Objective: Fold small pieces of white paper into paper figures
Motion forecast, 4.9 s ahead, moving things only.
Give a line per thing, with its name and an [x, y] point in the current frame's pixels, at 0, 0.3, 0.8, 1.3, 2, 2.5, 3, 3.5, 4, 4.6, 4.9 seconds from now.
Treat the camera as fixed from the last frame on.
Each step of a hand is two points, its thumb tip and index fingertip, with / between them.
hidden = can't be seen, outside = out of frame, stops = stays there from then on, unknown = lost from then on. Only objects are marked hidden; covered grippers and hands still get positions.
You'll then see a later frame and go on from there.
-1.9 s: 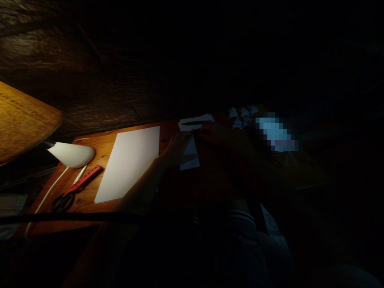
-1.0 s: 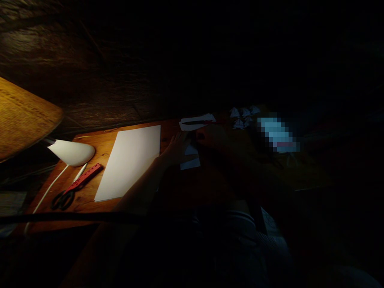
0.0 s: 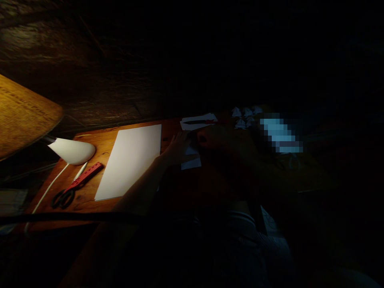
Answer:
left hand: [198, 156]/[191, 147] [198, 156]/[192, 146] [196, 155]/[192, 146] [193, 155]/[191, 147] [192, 155]/[193, 145] [192, 155]/[195, 139] [191, 155]/[197, 137] stops
right hand: [200, 142]/[199, 142] [201, 143]/[199, 144] [199, 143]/[198, 143] [201, 145]/[199, 146] [200, 152]/[201, 153] [200, 156]/[199, 157] [200, 159]/[198, 161] [201, 162]/[199, 162] [201, 164]/[201, 163] [201, 158]/[200, 158] [202, 160]/[199, 161]

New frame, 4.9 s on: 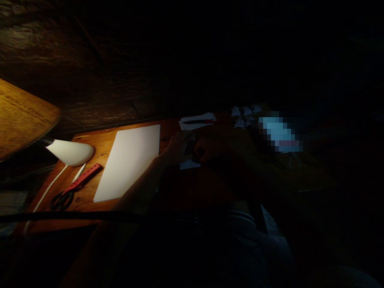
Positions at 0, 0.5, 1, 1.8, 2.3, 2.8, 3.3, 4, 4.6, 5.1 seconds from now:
left hand: [190, 156]/[197, 137] [189, 156]/[196, 137] [199, 158]/[194, 140] [199, 161]/[192, 144] [200, 161]/[191, 147] [200, 162]/[190, 147] [201, 161]/[192, 144] [200, 162]/[192, 139] [200, 164]/[196, 144] [200, 165]/[198, 147]
right hand: [201, 160]/[199, 161] [199, 165]/[199, 164] [198, 143]/[201, 142] [196, 147]/[198, 145] [195, 148]/[197, 146] [197, 143]/[197, 142] [197, 139]/[196, 138] [195, 138]/[196, 137] [198, 138]/[198, 136] [199, 137]/[200, 136]

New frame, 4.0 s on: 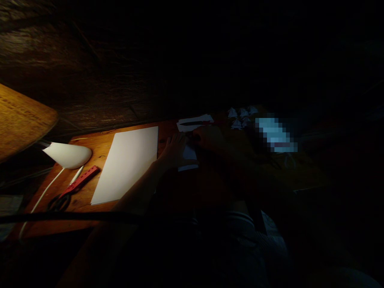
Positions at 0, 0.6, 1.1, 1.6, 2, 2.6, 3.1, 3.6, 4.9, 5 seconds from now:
left hand: [198, 163]/[190, 140] [198, 165]/[194, 145] [199, 166]/[196, 149] [199, 166]/[196, 149] [199, 167]/[196, 147] [199, 167]/[197, 148] [198, 167]/[197, 146] [198, 167]/[197, 149] [199, 167]/[196, 166] [197, 161]/[198, 156]
right hand: [192, 140]/[194, 138] [196, 139]/[196, 138] [197, 139]/[198, 137] [198, 136]/[198, 135] [199, 135]/[198, 135] [197, 134]/[198, 134] [197, 133]/[199, 133] [200, 136]/[198, 134] [196, 136]/[199, 134] [197, 136]/[198, 134]

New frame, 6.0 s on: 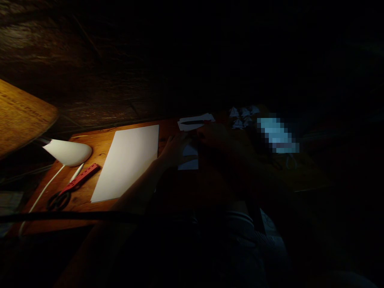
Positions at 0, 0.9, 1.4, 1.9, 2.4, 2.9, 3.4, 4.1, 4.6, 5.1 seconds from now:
small folded white paper: [189, 153] [189, 153] [189, 152] [188, 153] [188, 154] [185, 142] [187, 132] [187, 133] [184, 132] [188, 140]
left hand: [195, 157]/[194, 141] [195, 158]/[191, 146] [194, 153]/[197, 144] [192, 148]/[187, 133] [187, 146]/[190, 137] [184, 135]/[181, 136] [182, 133]/[177, 138] [185, 134]/[175, 141] [185, 134]/[173, 139] [188, 144]/[177, 143]
right hand: [199, 137]/[199, 137] [199, 142]/[197, 142] [201, 135]/[202, 136] [199, 137]/[201, 136] [193, 140]/[196, 136] [193, 128]/[196, 130] [192, 126]/[197, 130] [192, 128]/[197, 133] [192, 127]/[197, 125] [188, 137]/[190, 133]

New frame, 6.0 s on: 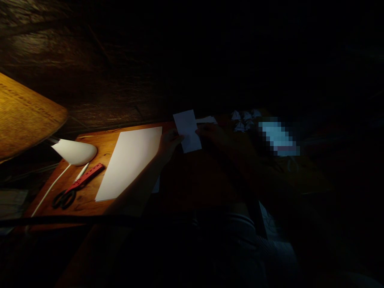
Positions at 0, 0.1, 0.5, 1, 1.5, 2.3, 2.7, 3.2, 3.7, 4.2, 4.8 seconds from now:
small folded white paper: [187, 131] [188, 132] [189, 136] [192, 141] [189, 139] [185, 145] [185, 144] [186, 143] stops
right hand: [194, 132]/[197, 132] [194, 133]/[198, 134] [194, 135]/[197, 137] [196, 134]/[196, 132] [194, 130]/[191, 128] [190, 140]/[191, 141] [190, 140]/[191, 141] [188, 138]/[192, 142] [190, 134]/[194, 139] stops

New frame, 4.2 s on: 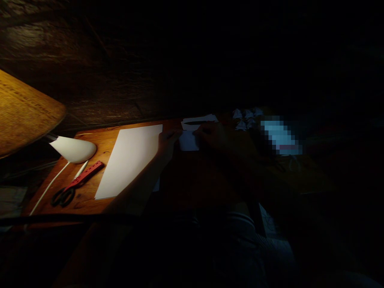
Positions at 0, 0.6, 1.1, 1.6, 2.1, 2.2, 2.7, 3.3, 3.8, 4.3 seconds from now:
small folded white paper: [189, 141] [189, 142] [189, 142] [189, 144] [192, 149] [192, 148] [192, 149] [195, 155] [197, 155] [201, 147]
left hand: [182, 132]/[180, 135] [181, 133]/[178, 136] [181, 133]/[179, 136] [183, 133]/[181, 136] [189, 137]/[187, 140] [188, 136]/[186, 139] [189, 138]/[185, 143] [189, 145]/[187, 147] [191, 144]/[187, 147] [190, 141]/[186, 146]
right hand: [194, 131]/[195, 137] [193, 133]/[197, 139] [194, 133]/[197, 139] [194, 136]/[198, 140] [193, 138]/[196, 141] [194, 137]/[197, 140] [194, 138]/[196, 140] [191, 141]/[194, 142] [193, 140]/[195, 141] [199, 133]/[202, 135]

